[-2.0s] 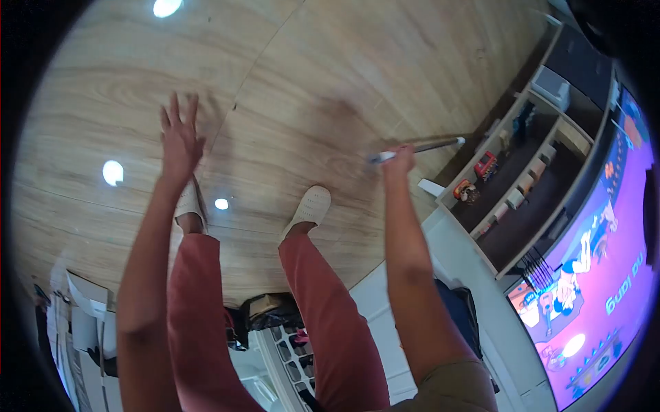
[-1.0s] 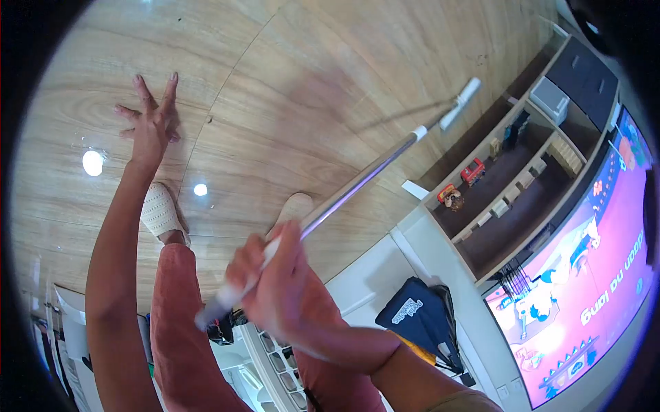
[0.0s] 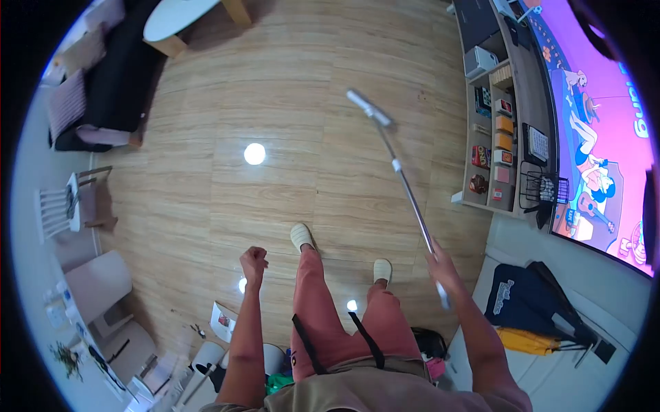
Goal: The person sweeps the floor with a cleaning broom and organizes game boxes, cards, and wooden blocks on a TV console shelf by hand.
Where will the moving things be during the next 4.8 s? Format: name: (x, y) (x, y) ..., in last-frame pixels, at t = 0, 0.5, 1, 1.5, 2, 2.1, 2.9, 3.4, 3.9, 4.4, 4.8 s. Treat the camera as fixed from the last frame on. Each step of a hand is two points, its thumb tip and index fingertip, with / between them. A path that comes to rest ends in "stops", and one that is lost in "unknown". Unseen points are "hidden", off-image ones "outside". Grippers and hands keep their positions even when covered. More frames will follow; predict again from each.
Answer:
white broom with metal handle: (396, 165) (328, 303) (437, 239) (393, 339) (494, 313) (482, 317) (476, 309) (473, 273) (454, 227) (457, 211) (413, 137)
left hand: (262, 247)/(264, 250) (304, 337)/(303, 333) (313, 364)/(306, 360) (349, 357)/(349, 355) (409, 354)/(413, 352) (412, 354)/(416, 351) (411, 358)/(411, 354) (414, 292)/(414, 289) (421, 227)/(423, 222) (414, 234)/(414, 230) (416, 171)/(414, 169)
right hand: (429, 251)/(431, 233) (375, 335)/(372, 331) (441, 299)/(444, 284) (433, 378)/(428, 370) (476, 334)/(474, 335) (471, 351)/(469, 351) (479, 354)/(478, 343) (474, 330)/(475, 318) (468, 308)/(468, 306) (471, 283)/(474, 274) (435, 195)/(436, 191)

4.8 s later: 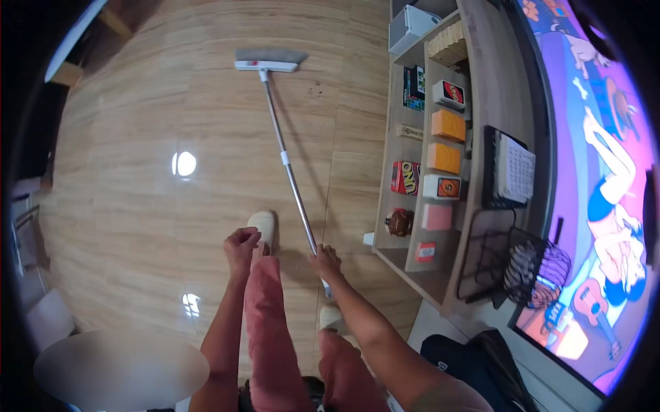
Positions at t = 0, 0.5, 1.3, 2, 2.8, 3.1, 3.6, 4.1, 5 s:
white broom with metal handle: (285, 159) (283, 136) stops
red UNO tin box: (405, 177) (408, 174) (338, 166) (342, 176) (353, 171) (352, 171) (345, 171) (344, 183) (420, 181)
left hand: (257, 233)/(256, 229) (291, 161)/(294, 158) (322, 165)/(326, 168) (322, 170)/(325, 174) (344, 165)/(344, 160) (343, 164)/(345, 154) (333, 166)/(332, 163) (328, 179)/(328, 174) (409, 164)/(408, 165)
right hand: (315, 252)/(320, 245) (409, 154)/(418, 172) (323, 165)/(356, 160) (333, 175)/(357, 168) (347, 174)/(368, 171) (343, 171)/(366, 170) (329, 176)/(358, 170) (337, 191)/(349, 189) (395, 181)/(402, 183)

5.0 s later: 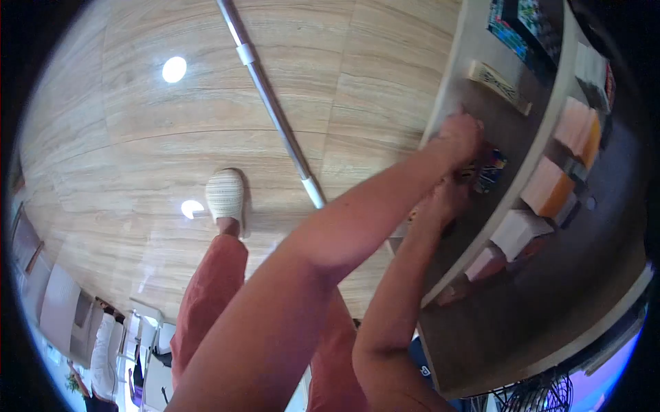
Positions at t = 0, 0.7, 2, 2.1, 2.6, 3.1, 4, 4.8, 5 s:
white broom with metal handle: (245, 54) (229, 52) outside outside outside outside (221, 404) (139, 396) (134, 400)
red UNO tin box: (483, 169) (458, 169) stops
white long-handled dustpan: hidden (147, 313) (147, 313) (147, 313) (147, 313) (147, 313) (147, 313) (140, 402) (137, 401)
left hand: (475, 136)/(472, 135) (193, 214)/(194, 186) outside outside outside outside outside (139, 411)/(140, 411) outside/(141, 411)
right hand: (444, 162)/(453, 162) (275, 174)/(282, 155) outside outside outside outside (227, 410)/(227, 411) outside/(165, 409) outside

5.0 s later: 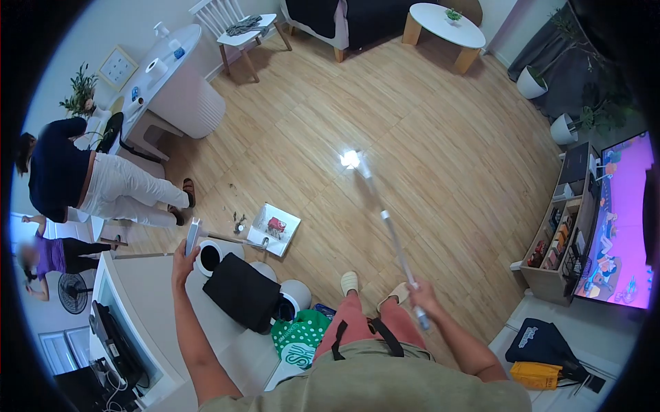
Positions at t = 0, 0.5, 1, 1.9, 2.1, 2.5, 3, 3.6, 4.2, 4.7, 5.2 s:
white broom with metal handle: (385, 214) (348, 226) (409, 263) (369, 250) (444, 225) (474, 189) (373, 158) (455, 119) (331, 109) (432, 58) (346, 77)
white long-handled dustpan: (273, 229) (282, 231) (287, 237) (275, 227) stops
left hand: (198, 244)/(194, 240) (192, 246)/(188, 235) (204, 231)/(190, 220) (322, 237)/(320, 236) (326, 232)/(325, 222) (332, 214)/(330, 205) (365, 174)/(361, 166) (355, 108)/(353, 104) (329, 99)/(328, 95) (337, 80)/(335, 78) (316, 92)/(315, 90)
right hand: (408, 281)/(407, 277) (347, 282)/(356, 268) (432, 331)/(431, 320) (407, 319)/(400, 307) (460, 295)/(458, 284) (460, 212)/(461, 218) (411, 185)/(402, 184) (448, 137)/(446, 138) (373, 125)/(369, 130) (433, 78)/(432, 80) (365, 104)/(366, 104)

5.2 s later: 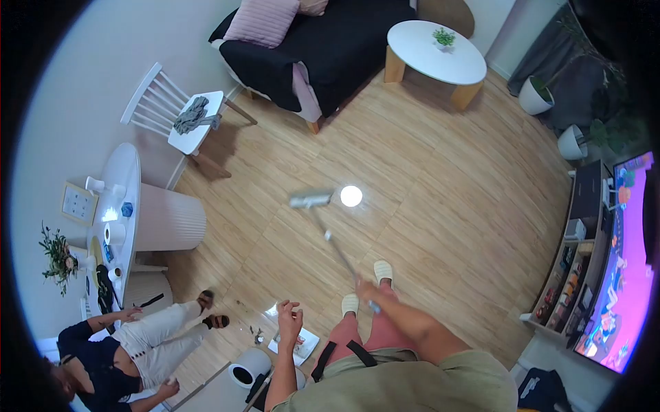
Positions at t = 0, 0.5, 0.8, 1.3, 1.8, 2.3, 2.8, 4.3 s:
white broom with metal handle: (328, 236) (344, 288) (445, 211) (531, 254) (462, 319) (562, 177) (534, 131) (584, 217)
left hand: (299, 308)/(297, 302) (315, 283)/(314, 277) (405, 257)/(407, 250) (484, 228)/(488, 223) (519, 153)/(522, 151) (524, 120)/(526, 118) (527, 98)/(528, 97) (591, 190)/(592, 191)
right hand: (358, 283)/(359, 275) (368, 320)/(369, 324) (451, 259)/(450, 245) (517, 294)/(519, 289) (434, 338)/(432, 335) (566, 204)/(562, 206) (546, 165)/(543, 162) (576, 230)/(574, 231)

